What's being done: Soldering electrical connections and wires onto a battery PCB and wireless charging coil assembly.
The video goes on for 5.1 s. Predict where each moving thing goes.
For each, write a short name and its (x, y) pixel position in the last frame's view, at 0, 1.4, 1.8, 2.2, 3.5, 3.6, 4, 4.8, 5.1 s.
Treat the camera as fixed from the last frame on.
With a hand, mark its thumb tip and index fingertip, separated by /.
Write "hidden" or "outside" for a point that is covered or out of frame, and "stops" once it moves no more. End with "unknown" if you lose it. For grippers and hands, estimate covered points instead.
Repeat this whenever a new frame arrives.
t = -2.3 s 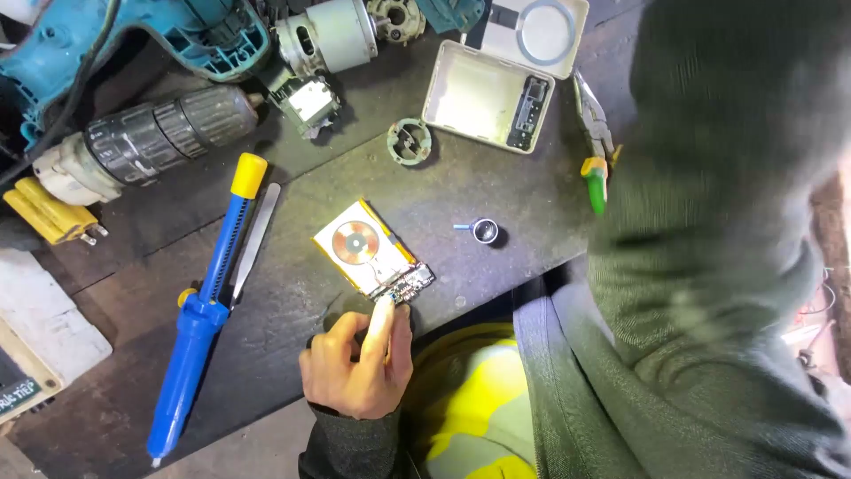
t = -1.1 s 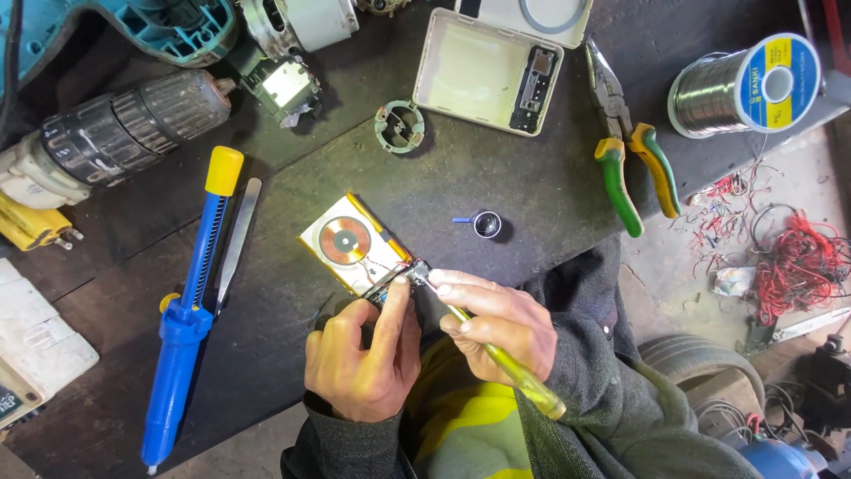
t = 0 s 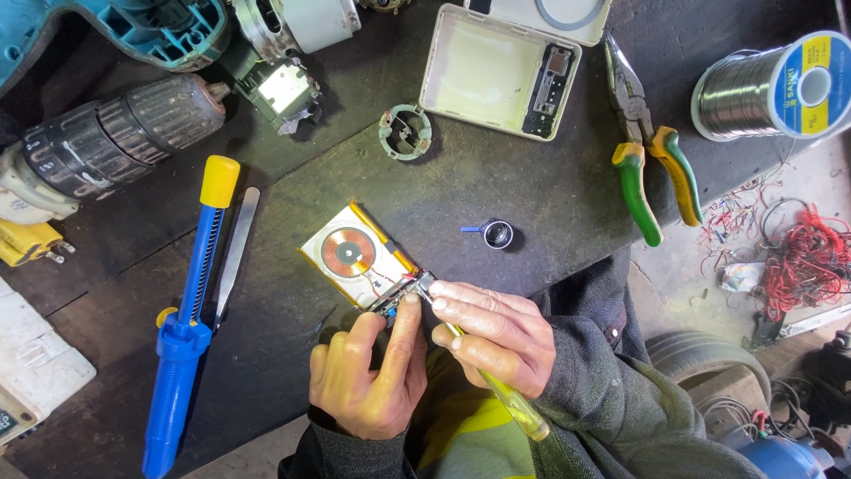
yellow tester screwdriver: (495, 381) (498, 373) (494, 373) (492, 373) (493, 373) (493, 372) (493, 372) (521, 361) (506, 367)
right hand: (439, 338)/(461, 342) (452, 338)/(467, 340) (446, 336)/(465, 343) (444, 338)/(465, 344) (443, 338)/(467, 345) (442, 339)/(466, 344) (444, 343)/(467, 344) (463, 332)/(490, 340) (447, 338)/(474, 341)

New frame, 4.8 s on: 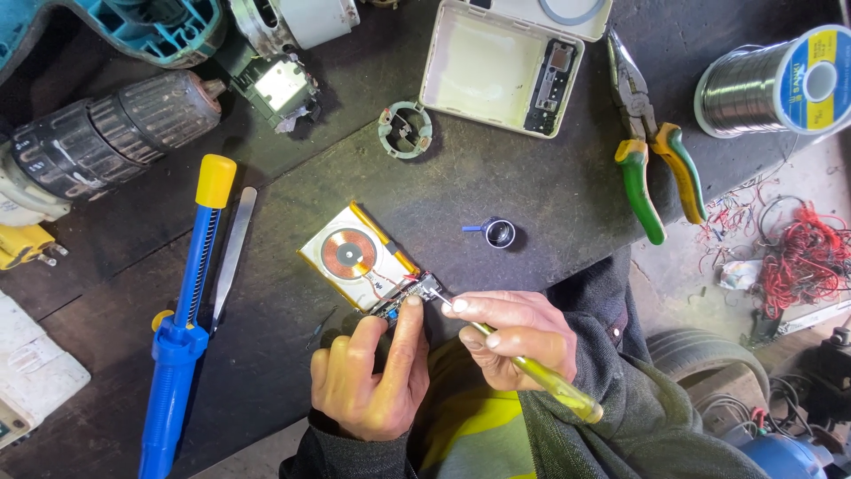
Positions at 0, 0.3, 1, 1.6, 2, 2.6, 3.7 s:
yellow tester screwdriver: (525, 362) (509, 368) (493, 379) (492, 378) (515, 370) (599, 193) (592, 168)
small dark magnifying loupe: (499, 233) (499, 233) (499, 233) (499, 233) (499, 233) (499, 233) (501, 299)
right hand: (465, 333)/(493, 341) (449, 339)/(476, 342) (444, 338)/(465, 352) (444, 345)/(467, 349) (458, 352)/(484, 358) (578, 192)/(614, 179) (493, 303)/(522, 287)

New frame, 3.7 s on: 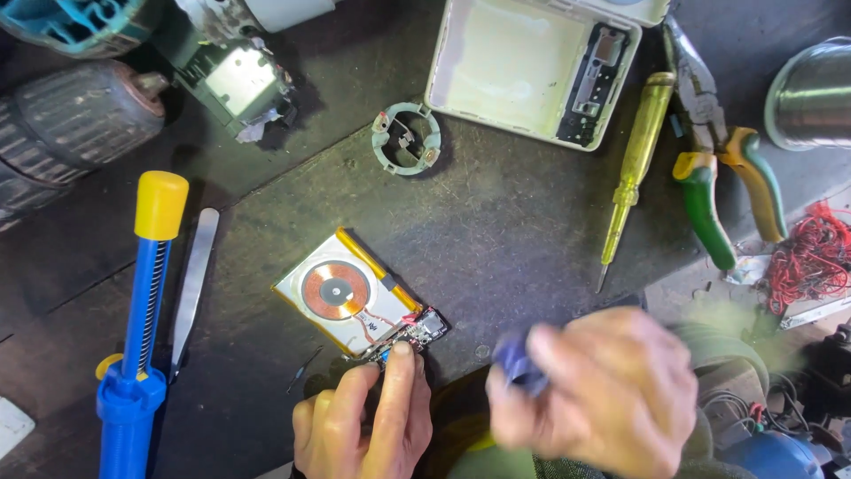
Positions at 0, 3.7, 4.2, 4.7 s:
small dark magnifying loupe: (519, 365) (441, 382) (461, 364) (500, 258)
right hand: (506, 359)/(543, 343) (459, 371)/(460, 367) (449, 371)/(478, 338) (483, 251)/(513, 231)

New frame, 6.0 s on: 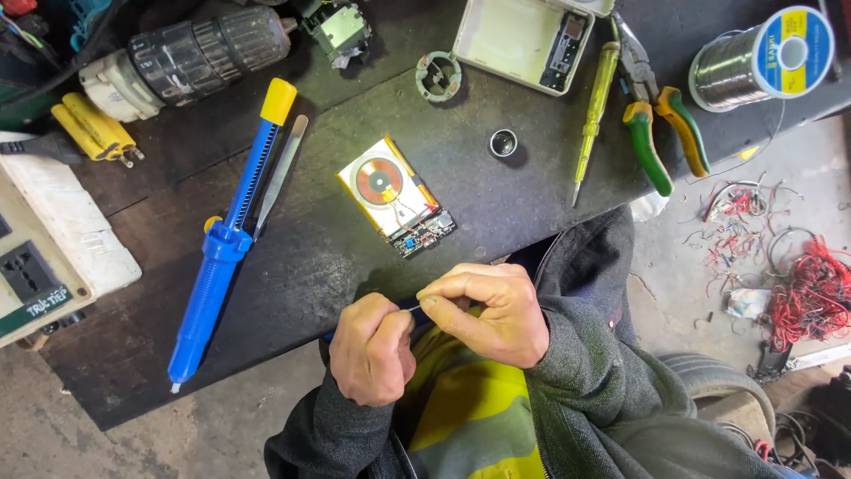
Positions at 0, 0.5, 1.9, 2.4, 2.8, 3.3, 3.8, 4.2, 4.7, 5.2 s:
short thin blue wire: (412, 309) (419, 310) (430, 318) (427, 311) (424, 310) (429, 314) (435, 317) hidden hidden hidden
green and yellow pliers: (652, 101) (652, 101) (652, 101) (652, 101) (652, 101) (652, 101) (652, 105) (692, 200) (514, 345) (512, 350)
left hand: (397, 315)/(403, 315) (407, 322)/(406, 313) (423, 322)/(427, 323) (425, 317)/(423, 308) (414, 316)/(417, 318) (431, 326)/(435, 330) (441, 321)/(447, 329) (439, 325)/(445, 332) (438, 321)/(442, 327) (438, 328)/(445, 331)
right hand: (425, 298)/(422, 300) (444, 300)/(435, 292) (439, 313)/(439, 311) (438, 318)/(434, 304) (442, 305)/(445, 294) (471, 320)/(461, 310) (632, 140)/(673, 144) (700, 235)/(693, 228) (539, 369)/(522, 392) (540, 369)/(529, 401)

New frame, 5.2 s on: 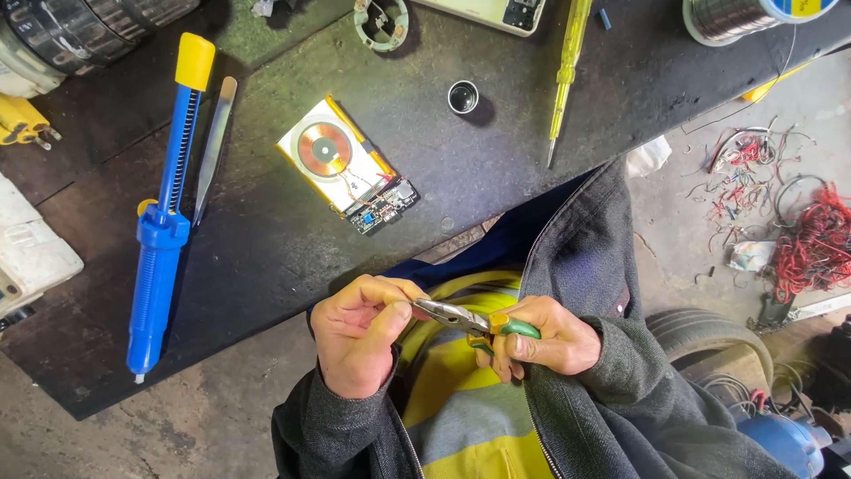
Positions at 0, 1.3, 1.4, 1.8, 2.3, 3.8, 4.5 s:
short thin blue wire: hidden hidden hidden hidden hidden (408, 278) (339, 243)
green and yellow pliers: (484, 326) (483, 321) (484, 320) (482, 319) (482, 314) (486, 305) (609, 192)
left hand: (404, 307)/(410, 310) (420, 307)/(414, 290) (419, 303)/(416, 288) (411, 297)/(418, 292) (411, 292)/(403, 278) (388, 295)/(392, 294) (322, 259)/(332, 262)
right hand: (510, 346)/(503, 376) (502, 337)/(515, 359) (503, 336)/(515, 360) (500, 335)/(513, 358) (496, 325)/(510, 351) (505, 320)/(508, 346) (594, 208)/(611, 209)

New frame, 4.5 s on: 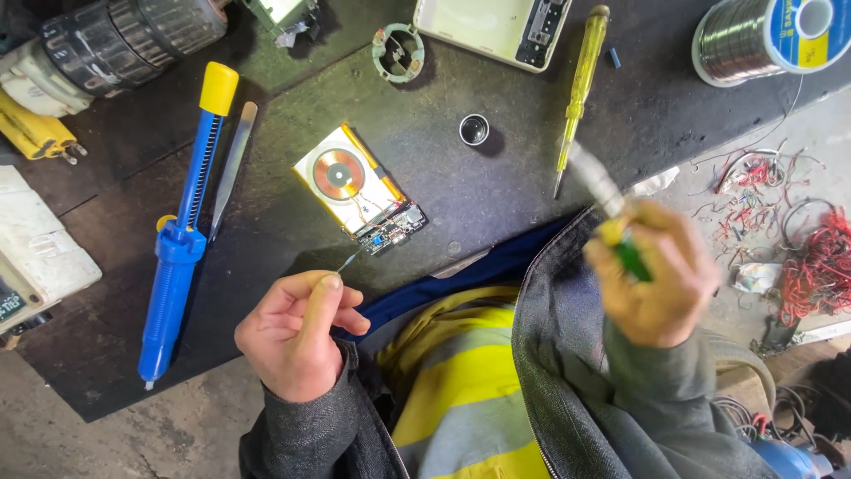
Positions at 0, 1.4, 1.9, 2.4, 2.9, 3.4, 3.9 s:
short thin blue wire: (348, 261) hidden hidden hidden hidden hidden (598, 336)
green and yellow pliers: (614, 220) (701, 104) stops
wooden-handled soldering iron: hidden outside outside outside outside outside (562, 289)
right hand: (599, 235)/(616, 237) outside outside outside outside outside (562, 328)/(544, 264)

